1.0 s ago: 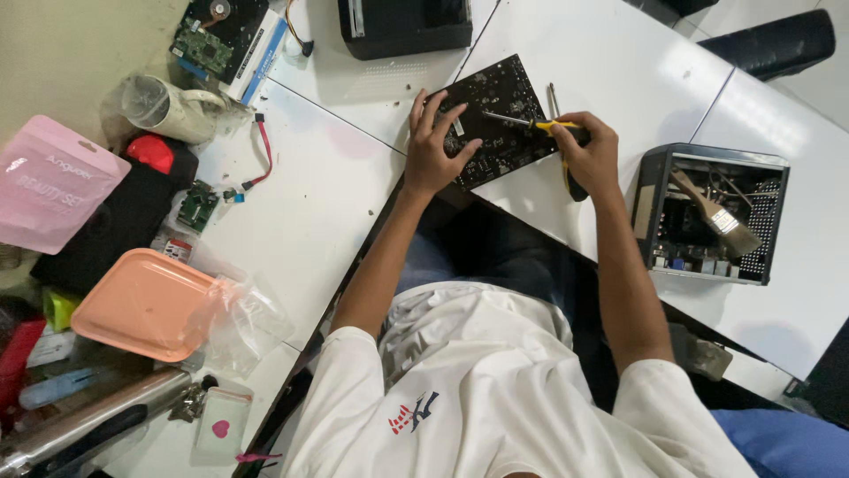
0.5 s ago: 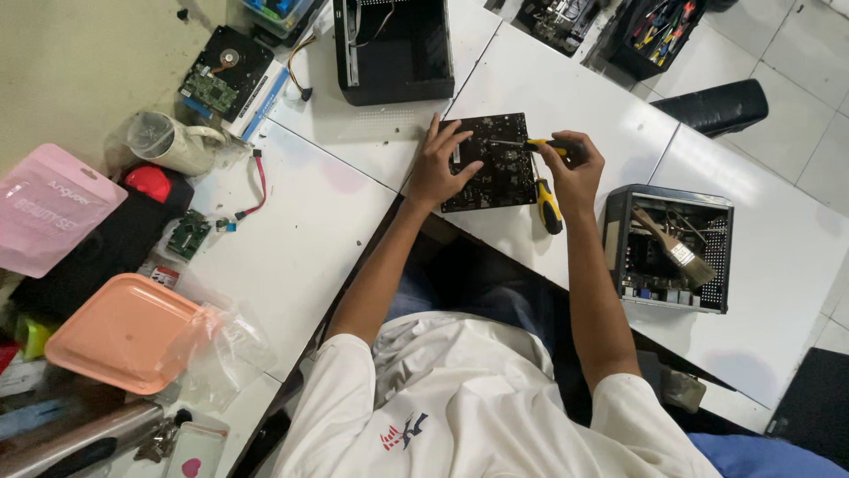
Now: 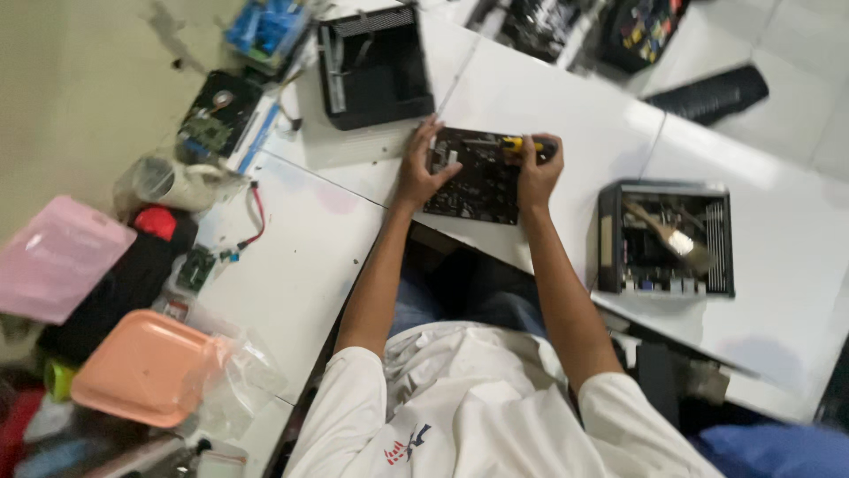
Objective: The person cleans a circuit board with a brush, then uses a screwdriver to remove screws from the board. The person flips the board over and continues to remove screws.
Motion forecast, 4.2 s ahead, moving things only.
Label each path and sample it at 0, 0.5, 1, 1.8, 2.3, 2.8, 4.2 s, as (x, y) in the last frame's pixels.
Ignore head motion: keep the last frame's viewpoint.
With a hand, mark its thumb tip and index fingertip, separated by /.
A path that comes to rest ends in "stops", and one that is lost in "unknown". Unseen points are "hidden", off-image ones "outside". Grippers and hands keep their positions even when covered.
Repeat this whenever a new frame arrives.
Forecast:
yellow and black screwdriver: (515, 143) (498, 124) (533, 113) (529, 149) (531, 141) (501, 104) (502, 91)
left hand: (462, 164)/(443, 122) (457, 162)/(444, 127) (481, 157)/(480, 126) (454, 140)/(450, 117) (459, 144)/(447, 114) (480, 159)/(477, 132) (483, 154)/(481, 125)
right hand: (528, 134)/(535, 134) (511, 112)/(519, 110) (521, 104)/(544, 96) (548, 137)/(565, 140) (538, 127)/(558, 128) (482, 105)/(500, 87) (484, 86)/(506, 72)

